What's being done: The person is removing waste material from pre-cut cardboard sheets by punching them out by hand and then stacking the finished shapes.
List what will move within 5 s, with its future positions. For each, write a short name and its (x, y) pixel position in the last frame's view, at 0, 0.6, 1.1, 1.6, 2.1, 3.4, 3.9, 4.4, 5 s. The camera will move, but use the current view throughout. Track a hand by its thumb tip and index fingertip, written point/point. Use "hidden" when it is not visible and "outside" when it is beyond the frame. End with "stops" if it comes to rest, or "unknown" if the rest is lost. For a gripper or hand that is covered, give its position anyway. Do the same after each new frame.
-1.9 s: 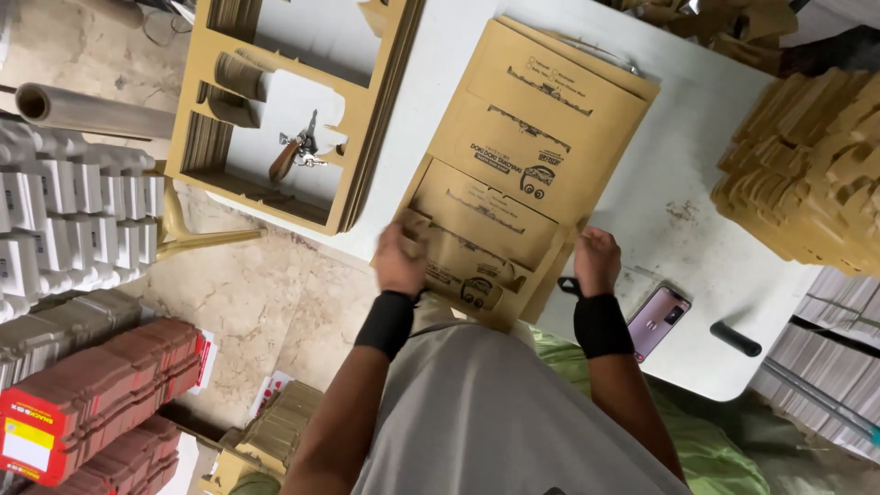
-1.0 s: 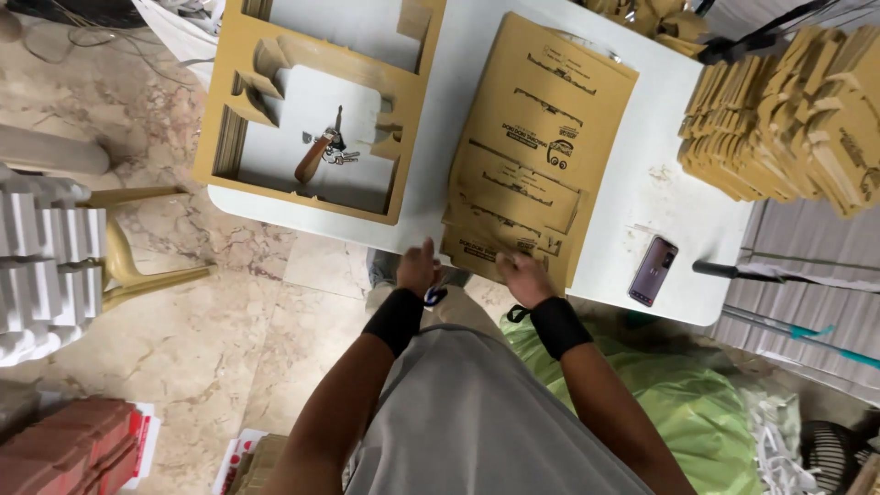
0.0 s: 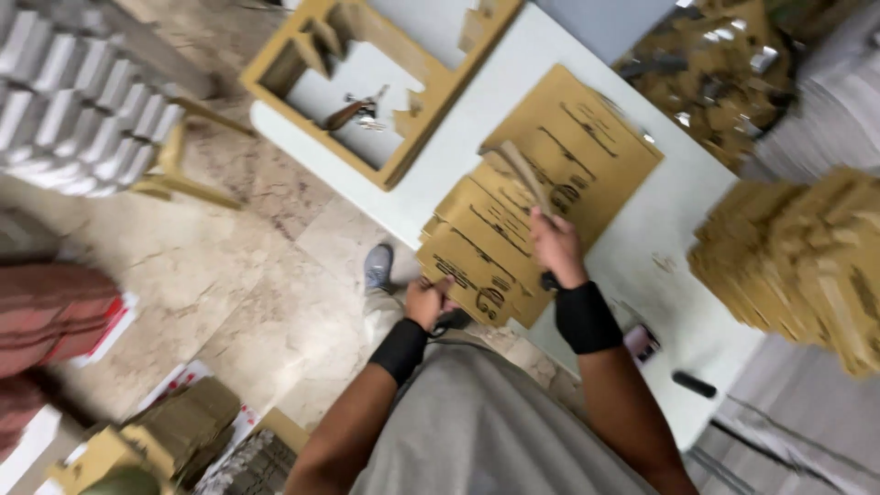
bunch of brown die-cut box blanks: (484, 254) (323, 348) (515, 299) (562, 319) (629, 301) (873, 283) (836, 274) (849, 270) (839, 258)
left hand: (452, 279)/(452, 282) (325, 381)/(326, 388) (480, 291)/(476, 296) (616, 277)/(623, 260) (614, 275)/(616, 261) (445, 301)/(448, 283) (451, 303)/(475, 268) (446, 305)/(468, 290) (445, 307)/(458, 288)
right hand: (535, 210)/(534, 236) (474, 292)/(475, 266) (605, 314)/(576, 295) (599, 396)/(638, 394) (591, 349)/(579, 332) (864, 339)/(860, 349) (852, 336)/(825, 335) outside outside

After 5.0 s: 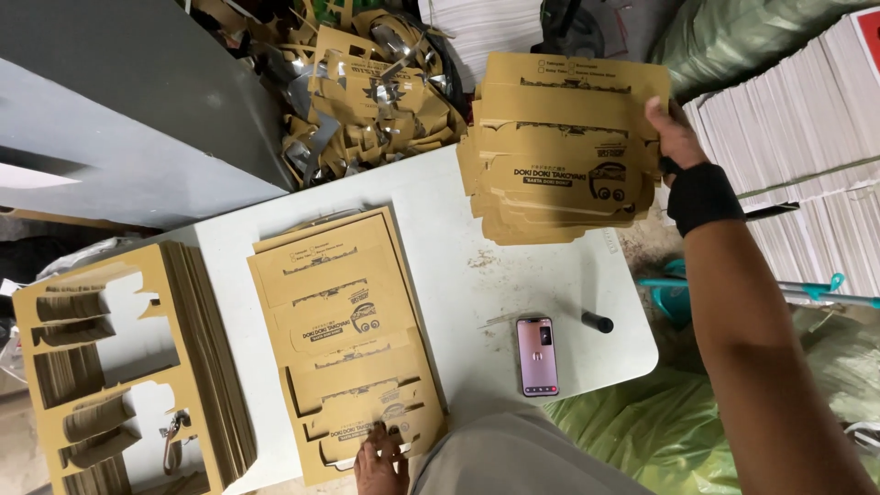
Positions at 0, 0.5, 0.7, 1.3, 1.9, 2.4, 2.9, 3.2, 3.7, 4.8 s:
bunch of brown printed pre-cut cardboard sheets: (346, 344) (343, 348) (336, 355) outside (355, 431) (322, 386) (356, 326) (355, 328) (362, 328) (334, 346)
left hand: (401, 458)/(393, 436) (387, 465)/(382, 467) (364, 446)/(354, 454) outside outside outside/(117, 394) (298, 432)/(278, 412) (307, 442)/(286, 418) (318, 478)/(288, 427) (294, 446)/(265, 420)
right hand: (649, 98)/(645, 90) (654, 317)/(655, 329) (562, 405)/(562, 411) outside/(445, 462) (427, 466)/(429, 461) (418, 410)/(421, 393) (406, 369)/(424, 359) (403, 371)/(433, 357) (428, 362)/(465, 348) (411, 433)/(430, 389)

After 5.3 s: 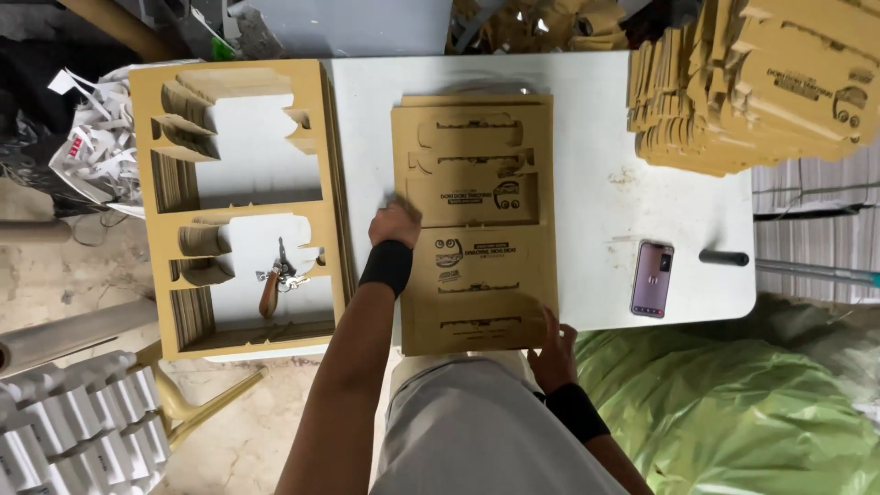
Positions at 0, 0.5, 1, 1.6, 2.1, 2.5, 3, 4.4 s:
left hand: (413, 214)/(396, 218) (415, 218)/(396, 216) (420, 213)/(394, 196) (416, 183)/(415, 161) (417, 181)/(416, 163) (441, 199)/(446, 171) (481, 244)/(480, 230) (409, 320)/(393, 316)
right hand: (531, 355)/(546, 309) (527, 357)/(539, 318) (524, 357)/(534, 324) (522, 358)/(534, 327) (521, 364)/(532, 330) (537, 347)/(553, 342) (523, 342)/(525, 341) (489, 335)/(494, 331)

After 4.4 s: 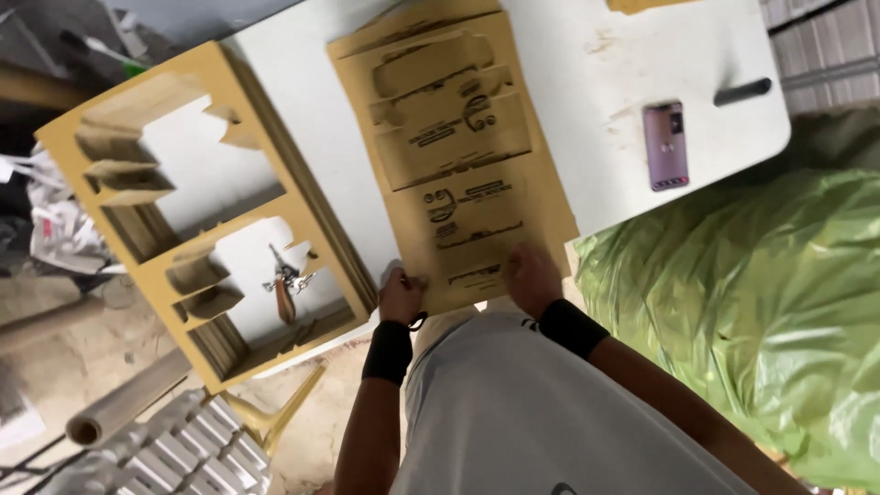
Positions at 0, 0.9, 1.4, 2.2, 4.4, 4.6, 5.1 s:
bunch of brown printed pre-cut cardboard sheets: (451, 168) (450, 176) (451, 175) (452, 168) (459, 152) (467, 160) (436, 164)
left hand: (425, 278)/(410, 279) (451, 290)/(422, 290) (427, 298)/(426, 289) (426, 302)/(438, 300) (519, 243)/(501, 193) (523, 262)/(503, 262) (516, 261)/(508, 189)
right hand: (509, 266)/(513, 260) (424, 293)/(451, 285) (427, 282)/(450, 274) (426, 292)/(443, 287) unknown

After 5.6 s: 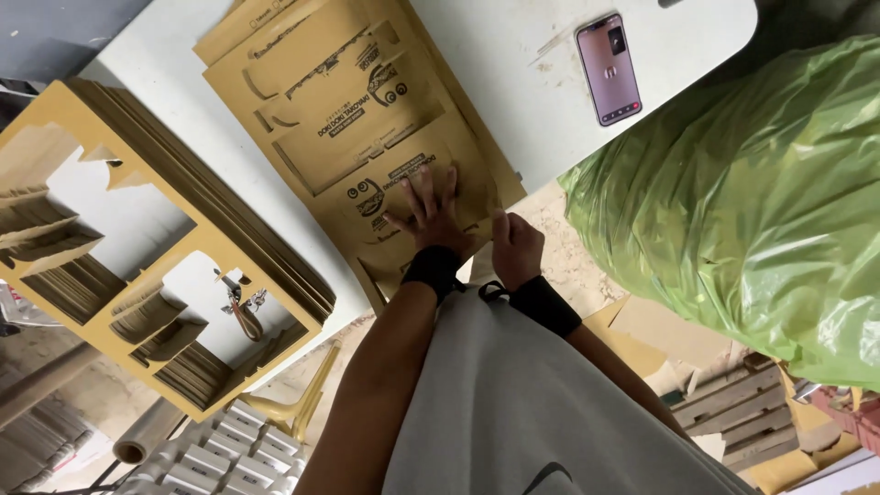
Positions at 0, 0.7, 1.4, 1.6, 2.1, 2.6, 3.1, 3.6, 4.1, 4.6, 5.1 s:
bunch of brown printed pre-cut cardboard sheets: (371, 154) (377, 154) (378, 159) (383, 158) (396, 156) (382, 153) (405, 147) (393, 144) stops
left hand: (477, 236)/(451, 166) (334, 220)/(318, 219) (338, 210)/(341, 221) (341, 212)/(343, 227) (349, 223)/(344, 229) (359, 235)/(352, 247) (372, 243)/(366, 248) (375, 254)/(371, 263) (374, 249)/(375, 257) (381, 247)/(378, 251) (387, 251)/(372, 246)
right hand: (506, 209)/(504, 238) (534, 211)/(536, 215) (353, 215)/(376, 223) (373, 221)/(388, 224) (401, 227)/(416, 228) (350, 245)/(376, 250) (405, 239)/(417, 235) (370, 227)/(389, 233) (360, 232)/(378, 238) (353, 232)/(371, 235) (371, 228)/(383, 232)

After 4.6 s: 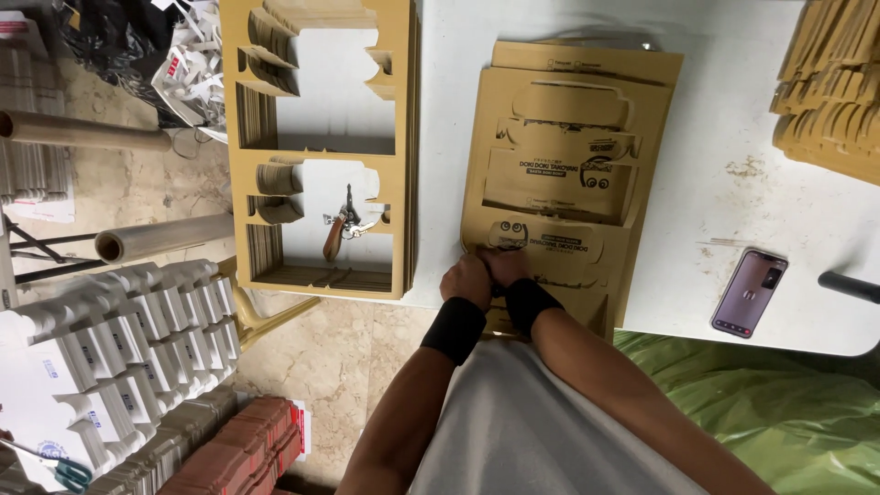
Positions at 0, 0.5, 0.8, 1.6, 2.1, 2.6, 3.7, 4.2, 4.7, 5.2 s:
bunch of brown printed pre-cut cardboard sheets: (557, 213) (558, 215) (553, 213) (543, 219) (551, 213) (534, 210) (555, 226) (538, 229) (535, 231) (541, 222)
left hand: (480, 277)/(474, 277) (484, 284)/(473, 270) (481, 259)/(467, 260) (478, 254)/(465, 245) (506, 245)/(514, 228) (468, 247)/(456, 241) (601, 275)/(543, 217) (582, 273)/(532, 215) (574, 274)/(532, 215) (601, 284)/(547, 218)
right hand: (475, 250)/(483, 263) (482, 256)/(490, 267) (488, 260)/(491, 274) (490, 247)/(492, 272) (498, 277)/(504, 290) (544, 260)/(544, 271) (595, 276)/(603, 288) (574, 263)/(584, 276) (563, 279)/(576, 286) (592, 297)/(595, 291)

